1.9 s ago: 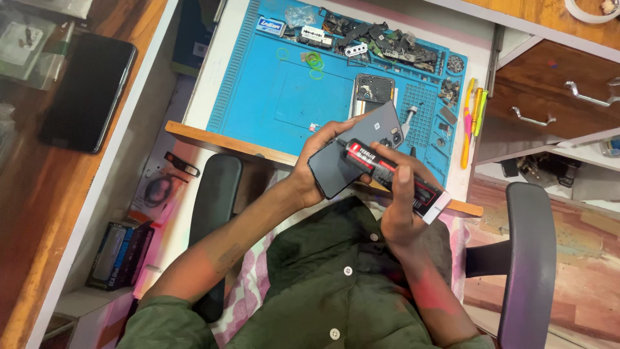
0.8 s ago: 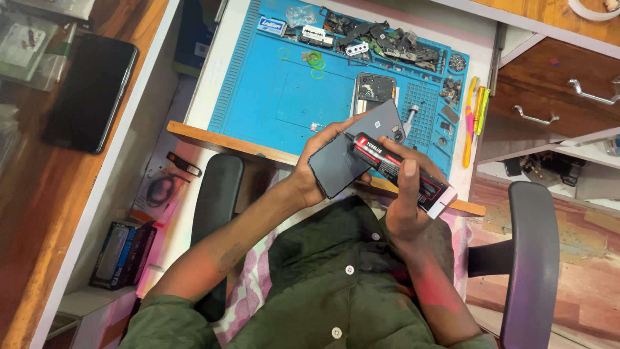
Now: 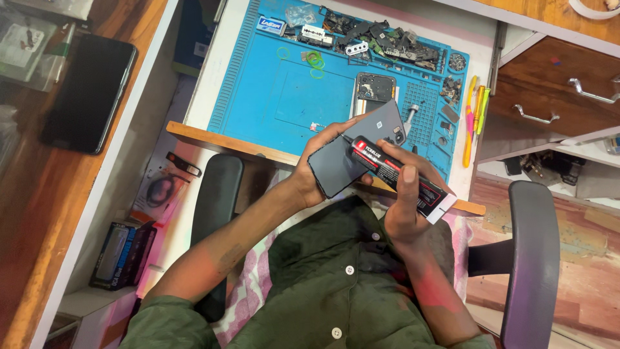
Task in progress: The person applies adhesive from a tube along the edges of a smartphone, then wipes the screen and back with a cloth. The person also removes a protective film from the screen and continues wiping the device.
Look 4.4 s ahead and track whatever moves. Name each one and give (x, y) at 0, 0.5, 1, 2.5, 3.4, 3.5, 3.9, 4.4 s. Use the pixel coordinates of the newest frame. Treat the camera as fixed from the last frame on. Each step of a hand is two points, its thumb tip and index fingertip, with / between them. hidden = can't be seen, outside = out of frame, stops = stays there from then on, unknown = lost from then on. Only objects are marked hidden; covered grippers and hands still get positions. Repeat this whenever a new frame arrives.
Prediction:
black and red adhesive tube: (397, 174) (391, 178) (397, 174) (406, 171) (404, 170) (399, 173) (408, 166) (410, 165)
left hand: (343, 125)/(375, 118) (341, 126)/(373, 118) (341, 129)/(370, 116) (341, 131)/(369, 120) (341, 130)/(371, 120) (342, 131)/(372, 117) (340, 131)/(370, 119) (336, 137)/(362, 119)
right hand: (409, 167)/(390, 148) (403, 170)/(383, 154) (410, 168)/(392, 150) (418, 162)/(397, 144) (416, 161)/(397, 144) (408, 165)/(391, 146) (421, 159)/(403, 141) (421, 159)/(399, 140)

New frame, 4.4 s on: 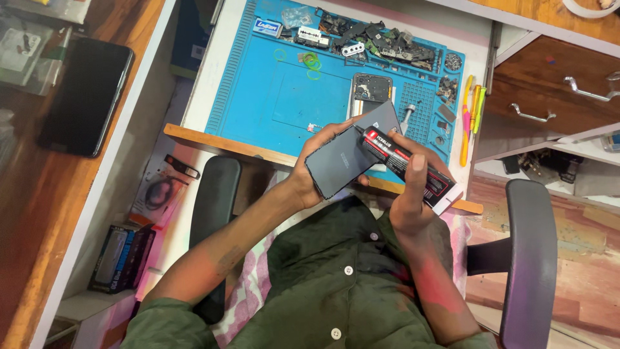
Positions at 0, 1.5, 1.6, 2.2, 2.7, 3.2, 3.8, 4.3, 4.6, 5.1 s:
black and red adhesive tube: (407, 165) (413, 163) (411, 164) (410, 165) (411, 163) (413, 161) stops
left hand: (334, 137)/(360, 119) (337, 132)/(370, 118) (339, 128)/(374, 118) (338, 130)/(369, 114) (339, 124)/(374, 115) stops
right hand: (418, 158)/(397, 139) (426, 156)/(406, 138) (422, 154)/(405, 139) (419, 154)/(401, 136) (423, 154)/(405, 137) (422, 152)/(406, 137) (426, 153)/(406, 136) (428, 149)/(411, 131) (433, 148)/(413, 133) (429, 151)/(410, 134)

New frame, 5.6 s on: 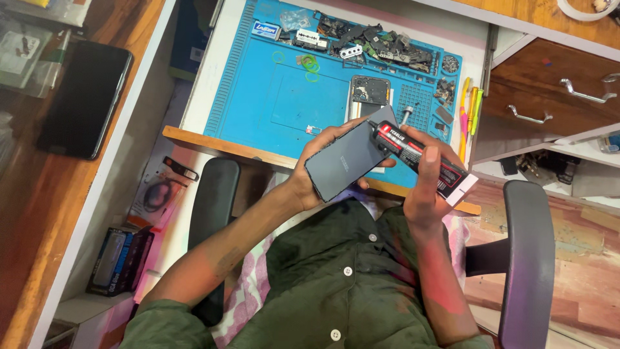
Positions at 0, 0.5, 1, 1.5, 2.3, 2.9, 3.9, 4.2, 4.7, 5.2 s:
black and red adhesive tube: (420, 159) (422, 159) (420, 159) (421, 161) (438, 161) (426, 164) (429, 166) (434, 164) (438, 162) (440, 162)
left hand: (342, 124)/(377, 116) (344, 124)/(379, 116) (345, 124)/(379, 116) (346, 125)/(379, 119) (350, 127)/(386, 117) (351, 126)/(387, 117) (353, 127)/(387, 116) (355, 130)/(388, 118) stops
right hand: (432, 149)/(413, 132) (432, 148)/(413, 133) (429, 149)/(415, 132) (429, 152)/(414, 133) (455, 155)/(437, 136) (438, 158)/(419, 138) (441, 159)/(422, 140) (446, 158)/(427, 138) (451, 153)/(431, 135) (455, 154)/(433, 134)

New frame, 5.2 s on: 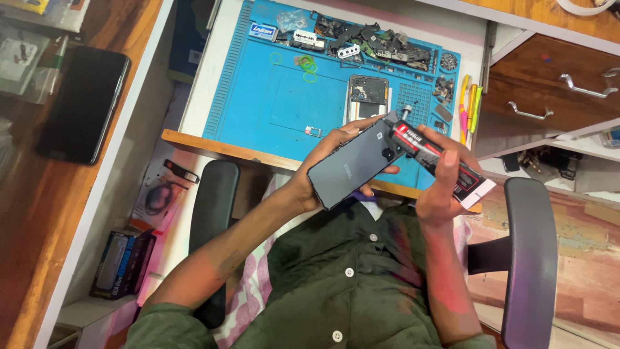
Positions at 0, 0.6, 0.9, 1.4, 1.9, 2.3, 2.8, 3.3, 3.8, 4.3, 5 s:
black and red adhesive tube: (438, 160) (442, 158) (447, 156) (449, 155) (445, 157) (451, 159) (444, 161) (453, 130) (329, 112) (334, 118) (357, 153)
phone back cover, gray and dark blue: (356, 160) (357, 160) (357, 162) (357, 161) (357, 161) (362, 163) (357, 162) (358, 138) (281, 80) (274, 74) (333, 96)
small black tube cap: hidden hidden hidden hidden hidden hidden hidden (412, 151) (412, 151) (410, 153) (409, 129)
left hand: (354, 131)/(384, 115) (353, 130)/(384, 116) (355, 132)/(385, 116) (355, 132)/(385, 115) (356, 133)/(385, 116) (358, 134)/(390, 119) (356, 132)/(388, 116) (366, 154)/(360, 88) (332, 131)/(322, 99) (350, 138)/(332, 107) (362, 163)/(357, 137)
right hand: (452, 152)/(431, 132) (457, 149)/(437, 131) (463, 148)/(443, 131) (465, 147)/(443, 129) (462, 149)/(443, 132) (467, 153)/(448, 132) (463, 151)/(436, 133) (505, 132)/(469, 113) (464, 111)/(442, 103) (410, 148)/(415, 131) (408, 135)/(411, 113)

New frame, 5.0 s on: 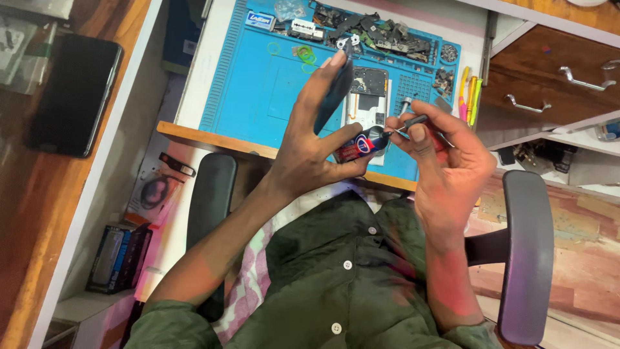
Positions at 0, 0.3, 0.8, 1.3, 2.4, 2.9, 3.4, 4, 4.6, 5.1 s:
black and red adhesive tube: (360, 145) (360, 146) (360, 146) (360, 147) (329, 113) (302, 111) (274, 109) stops
phone back cover, gray and dark blue: (336, 87) (338, 88) (338, 88) (340, 89) (286, 57) (278, 80) (334, 104) (437, 91) (421, 115) (423, 117)
opened smartphone body: (368, 102) (368, 102) (368, 102) (368, 102) (368, 102) (368, 102) (368, 102) (368, 102) (378, 117) (385, 117)
small black tube cap: (416, 121) (409, 124) (411, 123) (411, 123) (337, 63) (298, 67) (261, 70) stops
left hand: (364, 157)/(360, 130) (365, 156)/(361, 130) (366, 156)/(361, 131) (367, 156)/(361, 132) (334, 118)/(325, 92) (301, 91)/(277, 38) (319, 111)/(294, 58) (343, 105)/(351, 96) (358, 71)/(358, 71) (343, 41)/(363, 60)
right hand: (414, 127)/(416, 105) (408, 128)/(411, 109) (411, 128)/(412, 109) (410, 128)/(412, 109) (333, 141)/(319, 137) (313, 134)/(307, 122) (382, 115)/(337, 104) (471, 107)/(434, 73) (445, 131)/(429, 103) (449, 132)/(421, 111)

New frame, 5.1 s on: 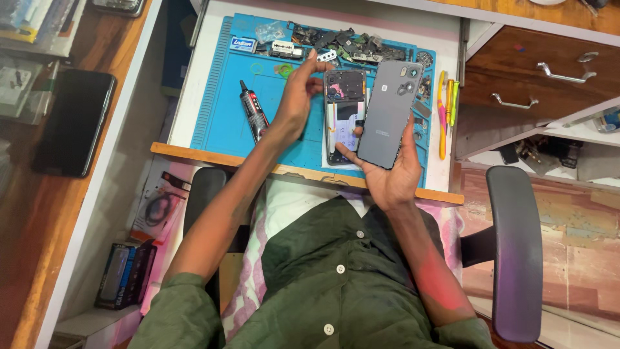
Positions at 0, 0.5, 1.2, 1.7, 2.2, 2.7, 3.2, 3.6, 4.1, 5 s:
phone back cover, gray and dark blue: (389, 114) (395, 111) (352, 106) (349, 107) (348, 107) (348, 108) (348, 108) (342, 113) (343, 120) (344, 121)
opened smartphone body: (345, 116) (352, 112) (323, 109) (335, 108) (336, 107) (337, 108) (339, 108) (333, 112) (330, 117) (331, 118)
left hand: (310, 52)/(334, 68) (327, 71)/(359, 68) (311, 72)/(342, 55) (316, 75)/(347, 56) (316, 74)/(348, 55) (316, 74)/(352, 58) (317, 76)/(352, 61) (311, 78)/(342, 80) (321, 87)/(340, 95) (321, 84)/(335, 100)
right hand: (415, 126)/(387, 109) (420, 124)/(388, 108) (338, 131)/(381, 83) (332, 133)/(372, 88) (330, 134)/(366, 96) (332, 135)/(367, 95) (331, 134)/(368, 94) (353, 95)/(368, 73) (362, 83)/(353, 81) (361, 83)/(347, 74)

